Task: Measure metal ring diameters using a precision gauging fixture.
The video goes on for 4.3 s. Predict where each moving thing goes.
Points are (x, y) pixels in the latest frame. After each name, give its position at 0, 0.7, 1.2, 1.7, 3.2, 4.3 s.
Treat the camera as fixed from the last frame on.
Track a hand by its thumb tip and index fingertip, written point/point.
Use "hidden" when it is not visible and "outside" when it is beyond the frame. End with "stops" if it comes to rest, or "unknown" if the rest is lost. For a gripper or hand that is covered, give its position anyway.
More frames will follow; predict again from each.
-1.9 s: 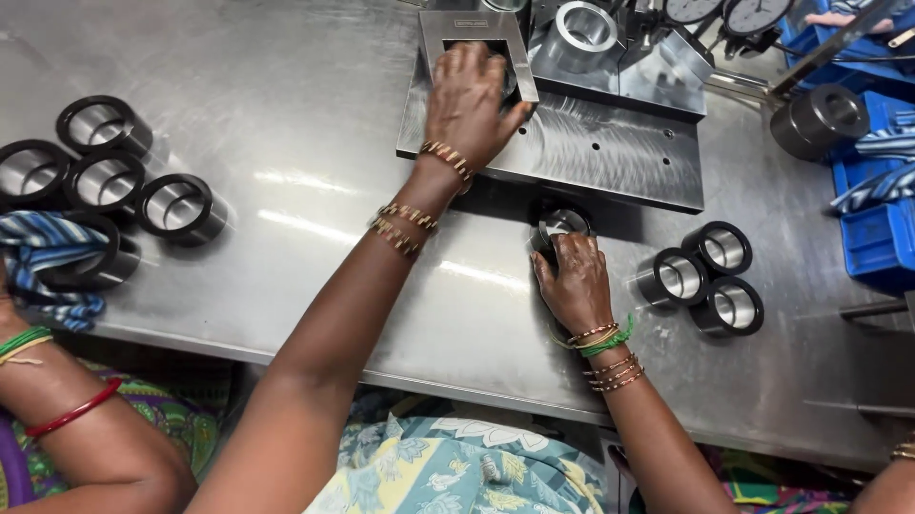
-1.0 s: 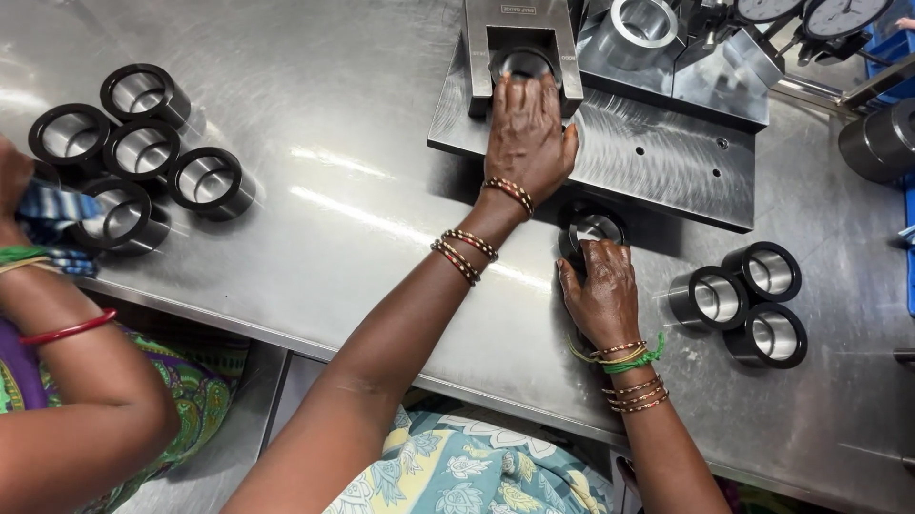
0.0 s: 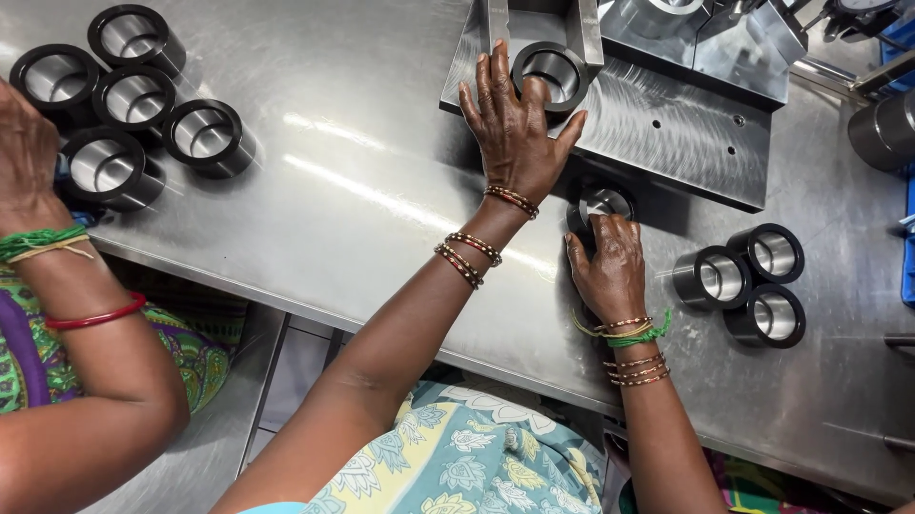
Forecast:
black metal ring: (549, 79) (546, 91) (463, 152) (324, 153) (335, 143) (328, 153)
black metal ring: (603, 211) (602, 216) (598, 215) (695, 160) (733, 30) (744, 45)
left hand: (585, 111)/(540, 87) (580, 119)/(549, 111) (502, 160)/(470, 165) (374, 161)/(347, 169) (382, 153)/(354, 154) (368, 171)/(346, 173)
right hand: (568, 239)/(591, 223) (573, 236)/(588, 227) (568, 244)/(581, 232) (657, 188)/(677, 169) (706, 45)/(730, 26) (702, 59)/(729, 43)

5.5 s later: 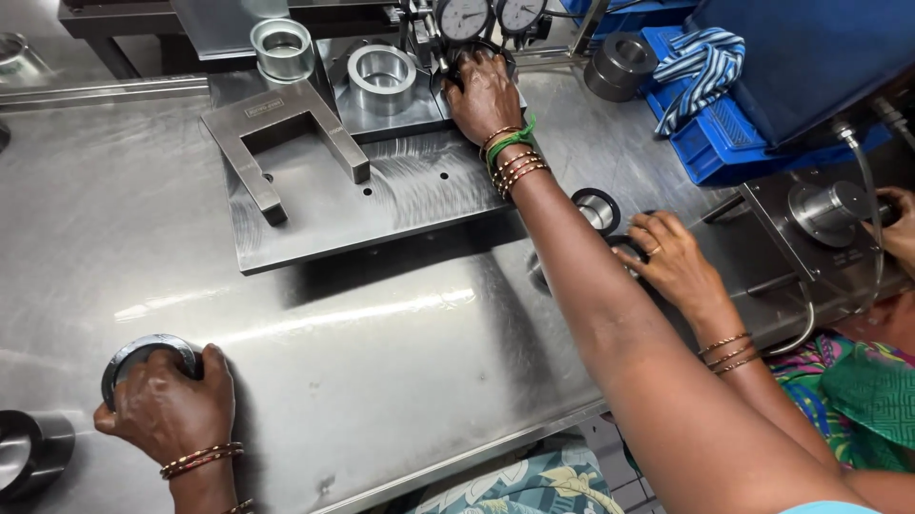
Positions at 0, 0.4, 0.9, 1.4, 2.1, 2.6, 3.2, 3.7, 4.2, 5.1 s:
black metal ring: (153, 373) (154, 376) (149, 379) (139, 366) (138, 374) (101, 382) stops
black metal ring: (476, 66) (471, 71) (458, 89) (440, 136) (279, 192) (309, 216) (345, 244) (278, 330) (155, 314) (158, 304)
black metal ring: (542, 268) (542, 268) (542, 268) (542, 268) (542, 268) (542, 268) (554, 251) (550, 270) (510, 151) (469, 47)
left hand: (209, 356)/(183, 381) (210, 359)/(185, 380) (204, 363)/(174, 375) (196, 353)/(167, 358) (208, 354)/(154, 362) unknown
right hand: (449, 82)/(462, 58) (445, 86)/(459, 60) (438, 88)/(447, 77) (432, 158)/(449, 133) (287, 212)/(292, 180) (328, 230)/(338, 209) (524, 280)/(538, 262) (524, 298)/(537, 280) (493, 188)/(515, 153) (456, 66)/(463, 52)

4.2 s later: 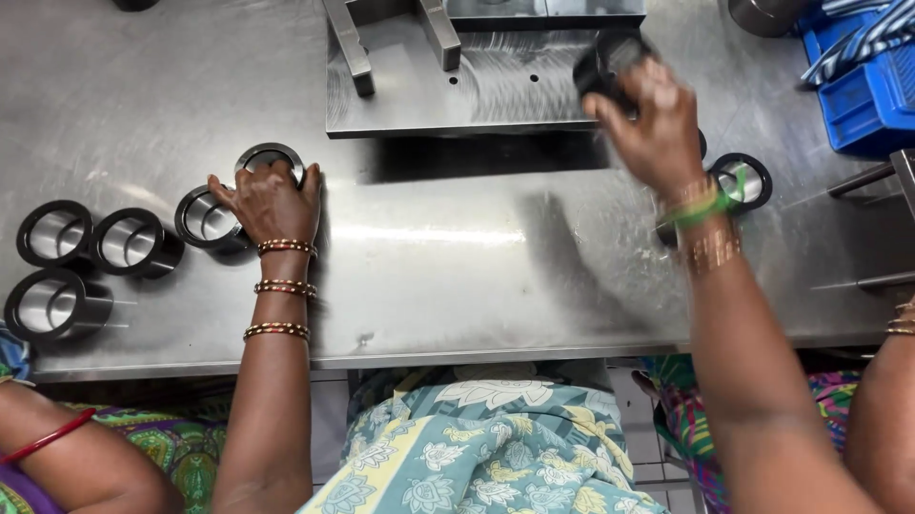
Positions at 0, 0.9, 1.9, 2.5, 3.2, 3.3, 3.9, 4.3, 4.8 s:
black metal ring: (269, 168) (273, 161) (267, 156) (275, 146) (281, 161) stops
black metal ring: (612, 69) outside (408, 58) (412, 55) (416, 32) (416, 35) (333, 223) (283, 223) (283, 216)
black metal ring: (700, 222) (700, 222) (700, 222) (700, 222) (707, 212) (709, 216) (667, 211) (624, 3) outside
left hand: (321, 169)/(292, 197) (313, 161)/(291, 173) (312, 163)/(293, 168) (318, 153)/(288, 166) (474, 60)/(418, 17) (470, 58)/(418, 45) (382, 224)/(352, 246) (328, 216)/(305, 231) (329, 209)/(308, 226)
right hand: (585, 113)/(618, 79) outside (411, 102)/(420, 74) (422, 91)/(418, 36) (659, 227)/(686, 215) (662, 233)/(686, 220) (639, 223)/(663, 213) (591, 35)/(619, 8) outside

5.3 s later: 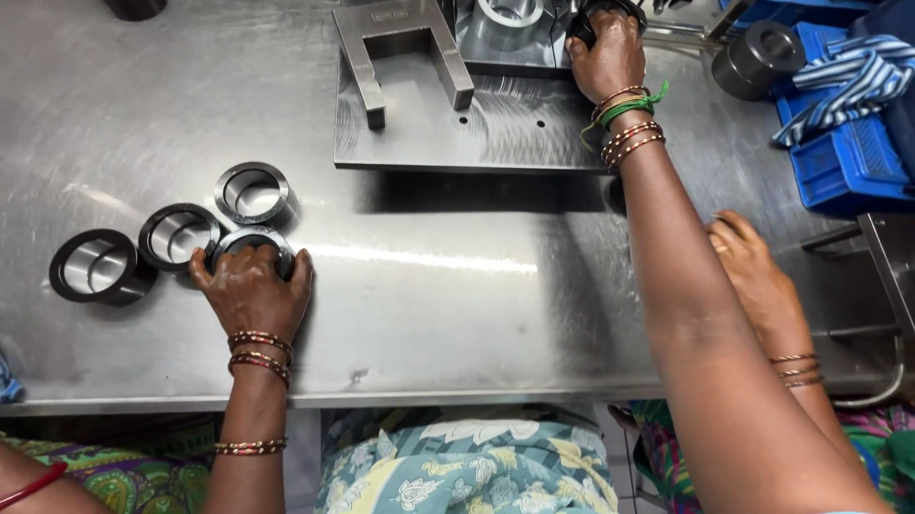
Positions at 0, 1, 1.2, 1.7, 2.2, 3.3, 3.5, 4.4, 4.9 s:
black metal ring: (253, 256) (248, 256) (251, 260) (220, 272) stops
black metal ring: (605, 21) (415, 75) (418, 74) (416, 77) (429, 89) (296, 224) (286, 216) (285, 217) (270, 215)
black metal ring: hidden hidden hidden (576, 267) (580, 267) (627, 88) (622, 56) (619, 25) (456, 116)
left hand: (302, 252)/(277, 267) (300, 256)/(277, 263) (305, 258)/(279, 267) (340, 226)/(300, 207) (476, 113)/(437, 106) (347, 244)/(312, 250) (335, 229)/(303, 240) (327, 219)/(299, 224) (329, 224)/(313, 232)
right hand: (572, 42)/(592, 21) (401, 117)/(408, 80) (397, 122)/(405, 90) (538, 286)/(564, 233) (550, 290)/(566, 279) (594, 116)/(627, 97) (590, 81)/(614, 67) (586, 43)/(607, 30) (438, 162)/(454, 136)

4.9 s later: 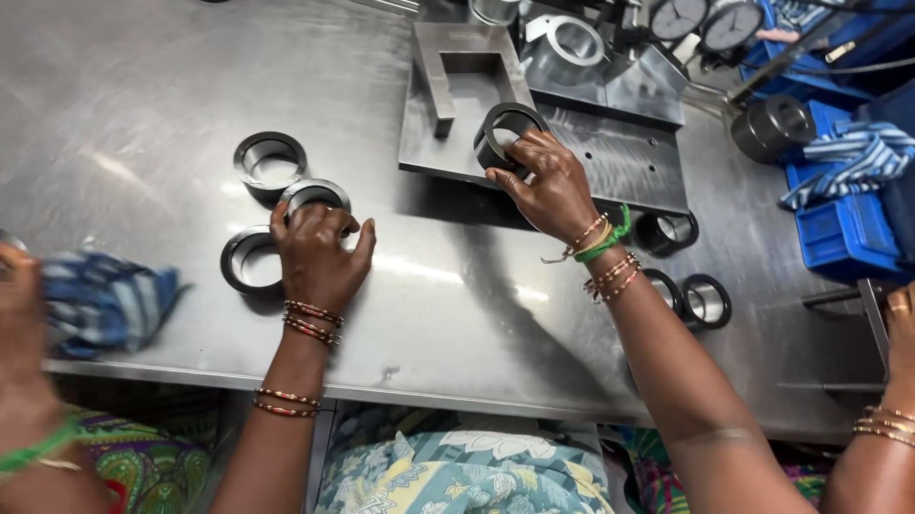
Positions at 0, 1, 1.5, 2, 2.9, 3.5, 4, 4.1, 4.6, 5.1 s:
black metal ring: (510, 137) (487, 89) (481, 87) (489, 206) (332, 272) (324, 267) (327, 274) (326, 275) (330, 280) (333, 275)
black metal ring: (658, 294) (658, 294) (647, 300) (631, 303) (657, 93) (651, 61) (579, 141) (541, 152) (486, 104) (480, 81)
left hand: (370, 223)/(352, 229) (370, 223)/(349, 231) (490, 136)/(456, 105) (518, 230)/(486, 226) (396, 323)/(346, 274) (362, 317)/(338, 302) (372, 323)/(347, 304) (374, 324)/(351, 310) (379, 327)/(357, 317) (510, 97)/(489, 84)
right hand: (487, 178)/(504, 155) (524, 261)/(531, 203) (603, 313)/(631, 296) (599, 323)/(614, 309) (630, 114)/(653, 92) (621, 75)/(638, 62) (566, 164)/(581, 142) (526, 187)/(530, 160) (464, 141)/(475, 116) (461, 163)/(486, 109)

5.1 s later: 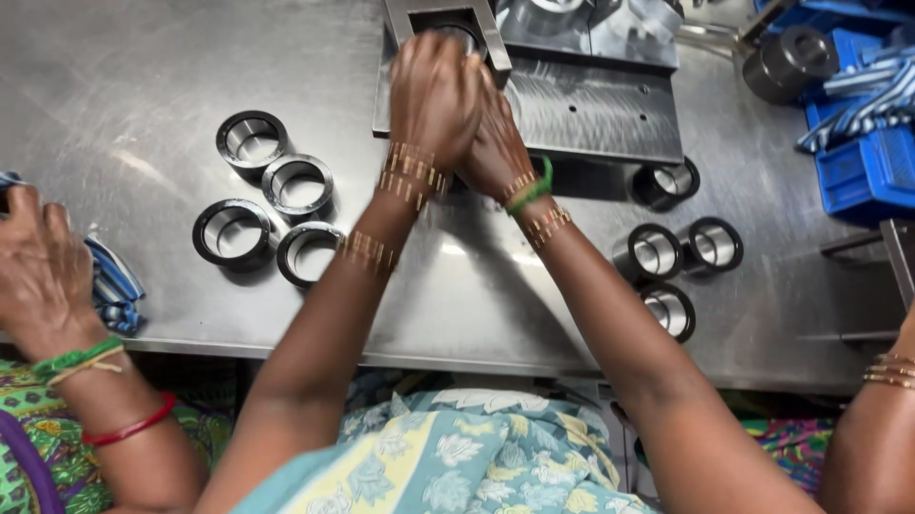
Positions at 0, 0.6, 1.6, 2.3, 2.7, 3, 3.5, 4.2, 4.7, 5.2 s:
black metal ring: (448, 46) (488, 177) (346, 208) stops
black metal ring: (649, 254) (644, 249) (634, 30) (623, 49) (637, 38) (639, 8) (640, 10) (650, 9) stops
left hand: (476, 60)/(455, 48) (529, 196)/(499, 199) (380, 230)/(354, 226) (381, 230)/(356, 225) (382, 231)/(358, 224) (381, 228)/(357, 226) (380, 231)/(356, 230) (382, 231)/(357, 229) stops
right hand: (437, 133)/(458, 75) (595, 273)/(633, 251) (608, 52)/(632, 29) (596, 69)/(619, 44) (605, 55)/(631, 36) (609, 23)/(632, 1) (607, 25)/(630, 5) (623, 2)/(637, 5) (618, 19)/(636, 19) (630, 25)/(667, 8)

